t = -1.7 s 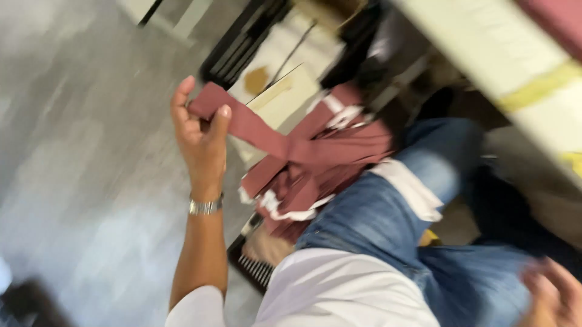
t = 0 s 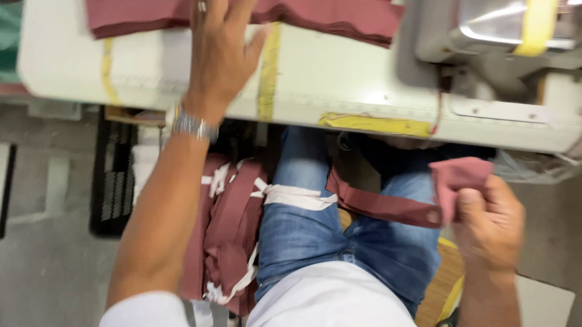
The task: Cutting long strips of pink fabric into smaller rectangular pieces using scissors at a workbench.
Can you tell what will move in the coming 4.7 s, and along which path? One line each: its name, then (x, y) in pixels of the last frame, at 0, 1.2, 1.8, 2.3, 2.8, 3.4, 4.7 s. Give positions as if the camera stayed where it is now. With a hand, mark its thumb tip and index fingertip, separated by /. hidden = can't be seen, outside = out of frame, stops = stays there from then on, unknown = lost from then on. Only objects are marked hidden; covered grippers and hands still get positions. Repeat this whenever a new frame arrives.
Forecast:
stack of long pink fabric strips: (400, 209) (463, 191) (536, 191) (432, 211) (397, 209) (401, 204) (396, 196)
right hand: (460, 190)/(449, 172) (490, 178)/(478, 160) unknown

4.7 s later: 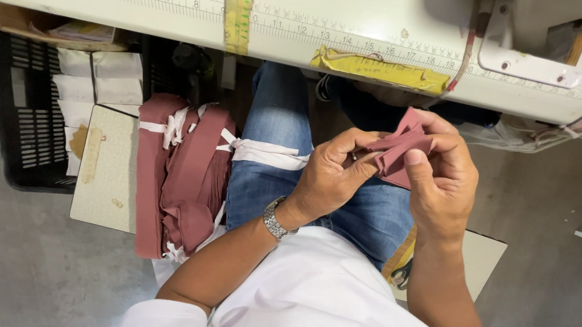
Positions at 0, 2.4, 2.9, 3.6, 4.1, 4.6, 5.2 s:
stack of long pink fabric strips: (400, 153) outside (294, 7) outside stops
black-handled scissors: (403, 272) (403, 272) (403, 272) (417, 260) (419, 258) (441, 196) (437, 107)
left hand: (382, 159)/(388, 144) outside outside (363, 13)/(359, 10) (437, 27)/(429, 30) (437, 29)/(433, 30) (445, 23)/(442, 30)

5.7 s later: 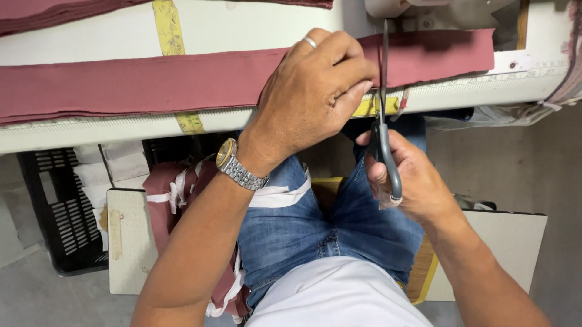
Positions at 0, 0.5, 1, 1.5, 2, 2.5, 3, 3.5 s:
stack of long pink fabric strips: (232, 80) (207, 82) (201, 86) (186, 86) (184, 86) (175, 87) (155, 90) (156, 86)
black-handled scissors: (383, 123) (380, 137) (380, 143) (378, 131) (378, 130) (373, 126) (367, 142) (475, 242)
left hand: (365, 78)/(370, 74) (374, 68)/(362, 66) (367, 75)/(360, 75) (362, 72)/(342, 83) (361, 77)/(341, 87) (364, 81)/(348, 89) (354, 95)/(345, 98) (338, 69)/(331, 71)
right hand: (375, 169)/(359, 144) (358, 185)/(354, 147) (374, 195)/(354, 154) (374, 185)/(351, 142) (382, 185)/(353, 139) (372, 176)/(351, 143) (357, 170)/(349, 146) (434, 250)/(443, 201)

